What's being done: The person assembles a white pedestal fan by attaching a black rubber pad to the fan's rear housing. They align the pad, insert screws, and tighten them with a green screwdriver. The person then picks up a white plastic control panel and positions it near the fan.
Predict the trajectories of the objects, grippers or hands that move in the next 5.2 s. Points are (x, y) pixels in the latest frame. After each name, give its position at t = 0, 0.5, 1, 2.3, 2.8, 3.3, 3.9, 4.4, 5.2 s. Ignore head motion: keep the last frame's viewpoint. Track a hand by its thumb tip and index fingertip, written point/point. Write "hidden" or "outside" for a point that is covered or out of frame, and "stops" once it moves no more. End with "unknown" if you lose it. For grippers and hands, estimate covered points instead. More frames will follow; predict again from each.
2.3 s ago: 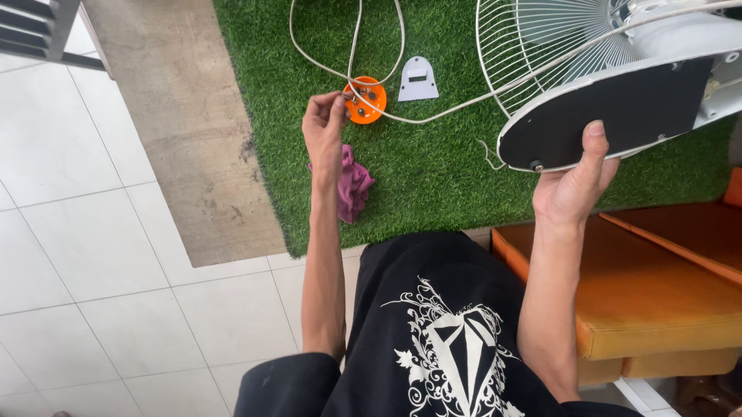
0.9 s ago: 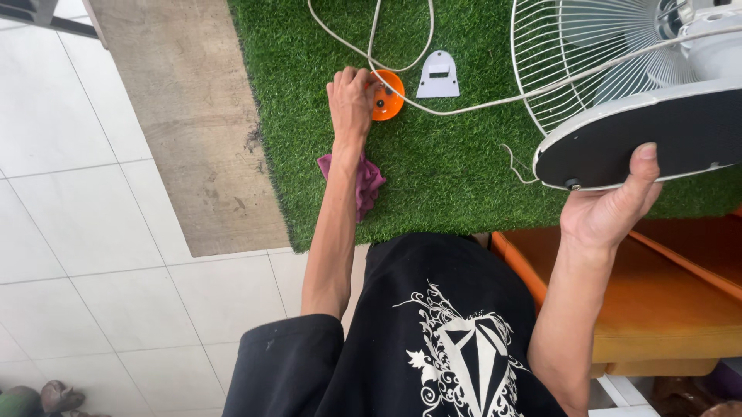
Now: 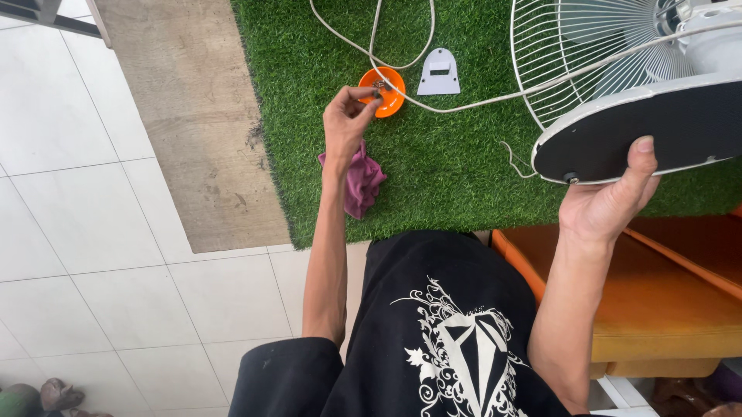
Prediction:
white electric fan with black base plate: (655, 90) (688, 87) (678, 98) (689, 91) (691, 85) (712, 92) (741, 86) (731, 77) (726, 72)
screw with black rubber foot: (378, 95) (518, 164) (574, 136) (559, 128) (564, 126) (578, 125) (610, 124) (616, 121) hidden
left hand: (378, 102)/(373, 91) (508, 174)/(511, 160) (568, 142)/(572, 123) (571, 136)/(564, 106) (579, 139)/(581, 91) (589, 137)/(596, 90) (593, 140)/(616, 85) (592, 120)/(607, 81) (587, 121)/(604, 84)
right hand: (648, 148)/(655, 113) (636, 143)/(642, 113) (635, 139)/(644, 114) (632, 136)/(643, 105) (632, 137)/(636, 112) (614, 149)/(626, 134) (606, 127)/(626, 126) (610, 125)/(628, 117) (618, 123)/(639, 122)

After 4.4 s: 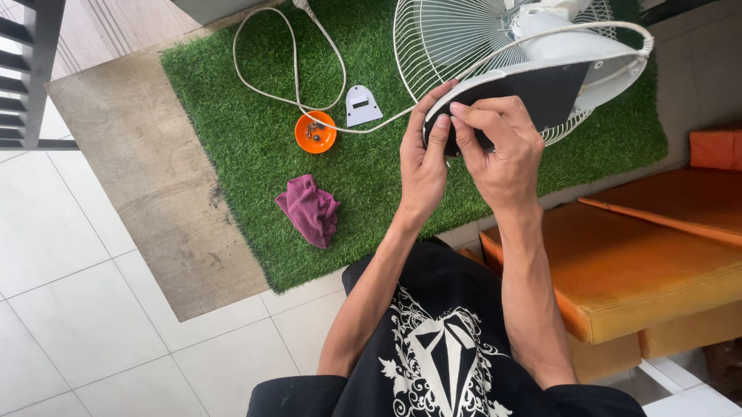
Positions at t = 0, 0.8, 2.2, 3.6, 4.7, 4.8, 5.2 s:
white electric fan with black base plate: (527, 58) (526, 55) (527, 60) (527, 78) (506, 98) stops
screw with black rubber foot: (452, 114) hidden hidden (427, 125) (418, 135) (419, 135) (425, 136)
green-handled screwdriver: (627, 82) (627, 82) (627, 82) (627, 82) (499, 177) (497, 179) (527, 200)
left hand: (445, 117)/(448, 85) (445, 119)/(451, 88) (439, 118)/(447, 88) (419, 132)/(417, 109) (408, 142)/(409, 118) (408, 143)/(411, 122) (414, 143)/(418, 124)
right hand: (450, 117)/(458, 108) (456, 114)/(471, 109) (450, 113)/(473, 113) (568, 132)/(562, 136) (509, 168)/(507, 177) (504, 164)/(504, 175) (542, 200)/(545, 191)

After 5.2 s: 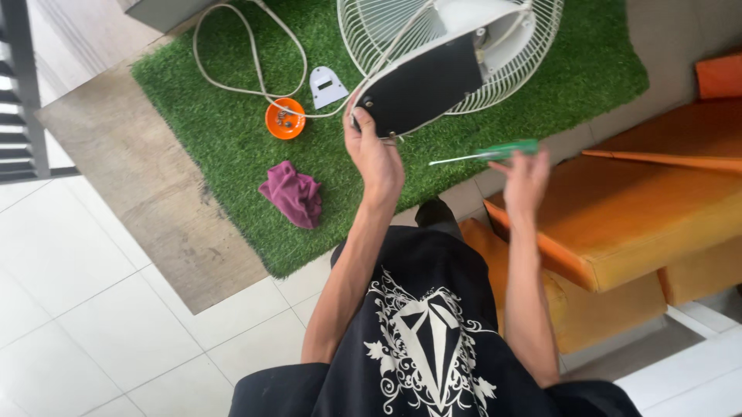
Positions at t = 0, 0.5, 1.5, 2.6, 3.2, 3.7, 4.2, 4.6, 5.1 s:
white electric fan with black base plate: (444, 52) (448, 49) (439, 53) (429, 57) (429, 62) (431, 64) (431, 59) (429, 60) (430, 54)
green-handled screwdriver: (487, 154) (461, 167) (429, 184) (418, 198) (417, 198) (418, 198) (414, 193) (411, 188) (407, 188)
right hand: (519, 153)/(523, 144) (480, 189)/(510, 171) (431, 212)/(470, 202) (430, 222)/(450, 230) (429, 227)/(448, 233) (431, 230)/(452, 221) (444, 213)/(425, 228) (418, 219)/(438, 209) (432, 206)/(412, 223)

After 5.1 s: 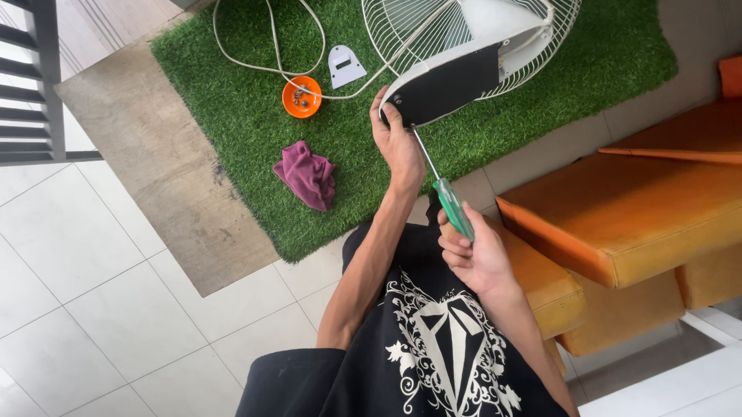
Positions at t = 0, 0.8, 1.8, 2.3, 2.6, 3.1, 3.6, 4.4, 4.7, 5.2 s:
white electric fan with black base plate: (466, 49) (464, 44) (474, 25) (474, 24) (474, 24) (472, 22) (473, 33) (457, 60) (451, 60) (450, 63)
screw with black rubber foot: (398, 100) (396, 100) (407, 97) (428, 92) (429, 91) (437, 95) (456, 95) (486, 70) (491, 58) (500, 41)
green-handled screwdriver: (443, 186) (446, 185) (464, 184) (470, 169) (471, 170) (472, 172) (476, 173) (493, 161) (538, 161) (603, 143)
left hand: (385, 107)/(388, 90) (382, 108)/(385, 89) (394, 97)/(391, 81) (412, 94)/(405, 70) (413, 95)/(406, 70) (422, 97)/(414, 73) (446, 99)/(433, 62) (481, 75)/(472, 32) (483, 64)/(481, 25) (494, 49)/(493, 13)
right hand: (465, 205)/(444, 222) (471, 194)/(445, 211) (469, 211)/(479, 193) (473, 201)/(488, 183) (473, 201)/(488, 185) (477, 194)/(486, 186) (467, 199)/(486, 196) (477, 199)/(502, 190) (535, 191)/(572, 181) (611, 167)/(667, 165)

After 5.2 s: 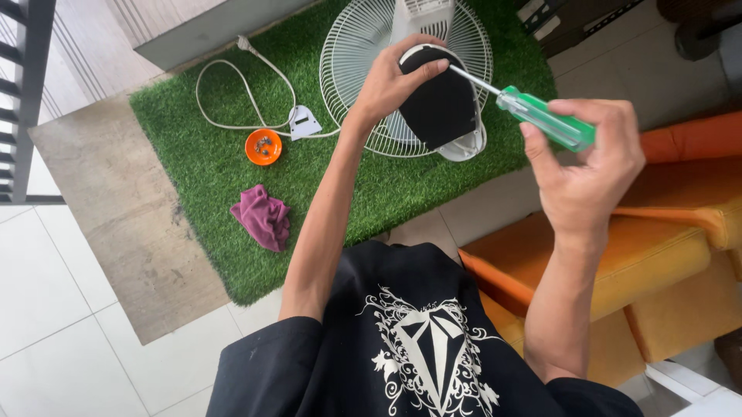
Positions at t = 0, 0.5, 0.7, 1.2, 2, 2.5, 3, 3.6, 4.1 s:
white electric fan with black base plate: (415, 81) (415, 80) (408, 76) (416, 71) (422, 66) (431, 50) (432, 36) (427, 36) (422, 28)
screw with black rubber foot: (450, 66) (451, 55) (457, 53) (458, 50) (460, 42) (472, 47) (476, 49) (472, 47) (469, 43)
green-handled screwdriver: (516, 102) (523, 61) (517, 38) (512, 25) (549, 43) (501, 58) (497, 67) (507, 55) (502, 56)
left hand: (445, 68)/(444, 49) (442, 52)/(440, 46) (448, 49)/(447, 39) (450, 45)/(446, 41) (449, 42)/(440, 34) (462, 36)/(448, 30) (464, 39)/(451, 35) (457, 31)/(448, 28) (386, 12)/(447, 30)
right hand: (525, 120)/(558, 112) (525, 71)/(560, 45) (494, 41)/(545, 19) (505, 43)/(516, 16) (551, 42)/(578, 33) (480, 57)/(493, 45) (474, 55)/(494, 48) (473, 53)/(485, 54) (471, 49)/(488, 53)

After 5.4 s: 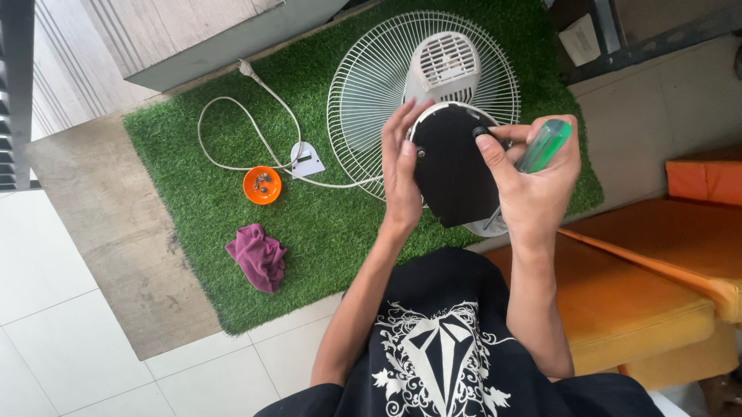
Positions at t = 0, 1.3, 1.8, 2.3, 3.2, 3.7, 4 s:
white electric fan with black base plate: (431, 118) (428, 108) (425, 98) (423, 92) (421, 80) stops
screw with black rubber foot: (480, 132) (442, 140) (440, 137) (431, 139) (422, 155) (429, 153) (430, 153)
green-handled screwdriver: (538, 148) (489, 144) (473, 151) (465, 146) (456, 157) (460, 153) (460, 152)
left hand: (410, 143)/(408, 101) (431, 155)/(401, 122) (427, 151)/(396, 120) (421, 150)/(390, 119) (405, 159)/(391, 128) (412, 155)/(395, 128) (413, 154)/(397, 127)
right hand: (481, 136)/(526, 139) (445, 140)/(488, 138) (434, 136)/(469, 134) (429, 138)/(449, 124) (420, 156)/(439, 144) (426, 147)/(447, 147) (426, 147)/(450, 149)

